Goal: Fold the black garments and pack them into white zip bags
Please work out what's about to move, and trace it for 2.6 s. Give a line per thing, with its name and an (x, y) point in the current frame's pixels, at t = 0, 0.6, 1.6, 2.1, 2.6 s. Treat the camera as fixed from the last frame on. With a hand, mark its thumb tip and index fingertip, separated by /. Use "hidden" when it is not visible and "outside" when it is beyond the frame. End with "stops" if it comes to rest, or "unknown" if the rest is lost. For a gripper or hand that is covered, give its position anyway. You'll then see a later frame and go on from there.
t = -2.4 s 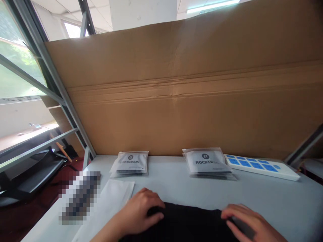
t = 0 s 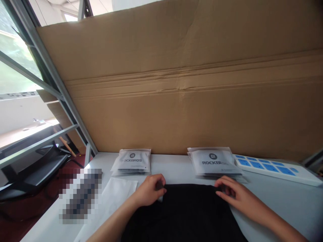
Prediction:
left hand: (163, 192)/(164, 189) (161, 198)/(167, 204) (161, 217)/(169, 209) (138, 230)/(142, 224) (136, 199)/(134, 207)
right hand: (217, 192)/(214, 190) (229, 199)/(231, 204) (227, 203)/(224, 205) unknown

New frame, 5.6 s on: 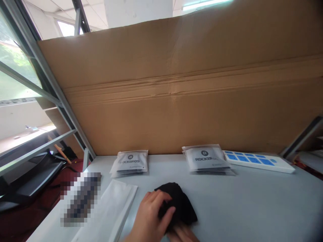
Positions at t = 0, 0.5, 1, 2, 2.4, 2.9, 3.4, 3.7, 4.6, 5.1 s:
black garment: (177, 203) (179, 205) (179, 208) (181, 212) (184, 209) (183, 188) (183, 197) (185, 203) (182, 213) (174, 206)
white ROCKBROS zip bag: (108, 212) (108, 212) (108, 212) (107, 208) (125, 209) (159, 198) (158, 190) (164, 188) (164, 192) (164, 195)
left hand: (169, 207)/(170, 204) outside/(193, 220) (179, 236)/(193, 221) (138, 213)/(138, 210) (134, 206)/(134, 216) (167, 194)/(165, 196) (171, 191)/(168, 199) (177, 197)/(173, 205) (179, 198)/(176, 203) (178, 241)/(177, 186)

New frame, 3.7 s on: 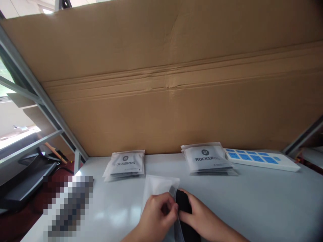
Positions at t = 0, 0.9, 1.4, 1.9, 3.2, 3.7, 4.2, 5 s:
black garment: (185, 212) (182, 224) (173, 214) hidden hidden hidden hidden hidden
white ROCKBROS zip bag: (160, 208) (163, 215) (164, 214) (164, 214) (163, 208) (168, 218) (170, 212) (185, 221)
left hand: (176, 205)/(172, 214) (178, 208)/(175, 212) outside/(176, 190) outside/(178, 191) outside unknown
right hand: (173, 211)/(170, 198) (168, 207)/(175, 210) (176, 215)/(181, 215) (179, 215)/(185, 219) (187, 209)/(186, 218) (191, 200)/(190, 207) (187, 192)/(183, 192) (191, 204)/(186, 211)

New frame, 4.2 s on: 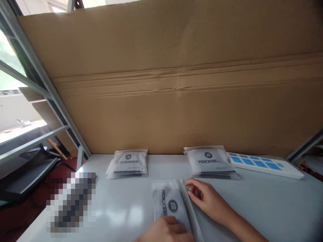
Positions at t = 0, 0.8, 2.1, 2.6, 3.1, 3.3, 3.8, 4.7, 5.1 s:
white ROCKBROS zip bag: (173, 212) (188, 221) (209, 156) (208, 159) (209, 160) stops
left hand: outside (169, 206)/(171, 204) (166, 197)/(169, 202) (165, 202)/(172, 206) (165, 204)/(172, 207) (165, 204)/(173, 207) (164, 202)/(171, 205) (155, 202)/(163, 198) (154, 201)/(162, 198)
right hand: (189, 193)/(186, 193) (194, 205)/(189, 211) (225, 154)/(229, 150) (217, 157)/(213, 151) (201, 161)/(199, 152) (201, 160)/(199, 152) (187, 206)/(180, 194) (188, 201)/(180, 188) (188, 200)/(180, 188)

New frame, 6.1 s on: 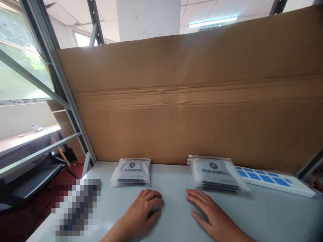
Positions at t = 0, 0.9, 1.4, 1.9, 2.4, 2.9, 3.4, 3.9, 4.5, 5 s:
white ROCKBROS zip bag: (132, 170) (132, 170) (132, 170) (132, 170) (131, 169) (133, 170) (180, 224) (180, 230) (171, 228) (180, 231)
left hand: (157, 214)/(165, 210) (155, 212)/(163, 210) (156, 210)/(163, 209) (155, 210)/(162, 211) (123, 158)/(122, 161) (124, 154)/(120, 161) (177, 204)/(170, 206) (181, 213)/(173, 218) (165, 192)/(159, 199) (174, 209)/(172, 216)
right hand: (191, 214)/(184, 200) (191, 214)/(184, 200) (192, 213)/(185, 200) (191, 214)/(184, 200) (191, 214)/(184, 200) (191, 214)/(184, 200) (194, 204)/(187, 205) (192, 232)/(196, 238) (199, 221)/(192, 226) outside

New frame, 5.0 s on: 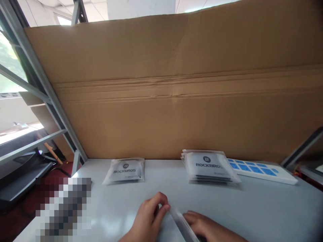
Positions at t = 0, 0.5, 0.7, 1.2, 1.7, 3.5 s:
white ROCKBROS zip bag: (173, 229) (166, 227) (163, 220) (152, 196) (160, 190) (166, 171)
black garment: hidden hidden (194, 206) (204, 189) (200, 193) (180, 219)
left hand: (167, 206)/(165, 213) (163, 203)/(162, 208) (158, 193)/(155, 198) (136, 170)/(133, 173) (148, 191)/(153, 187) (150, 224)/(163, 204)

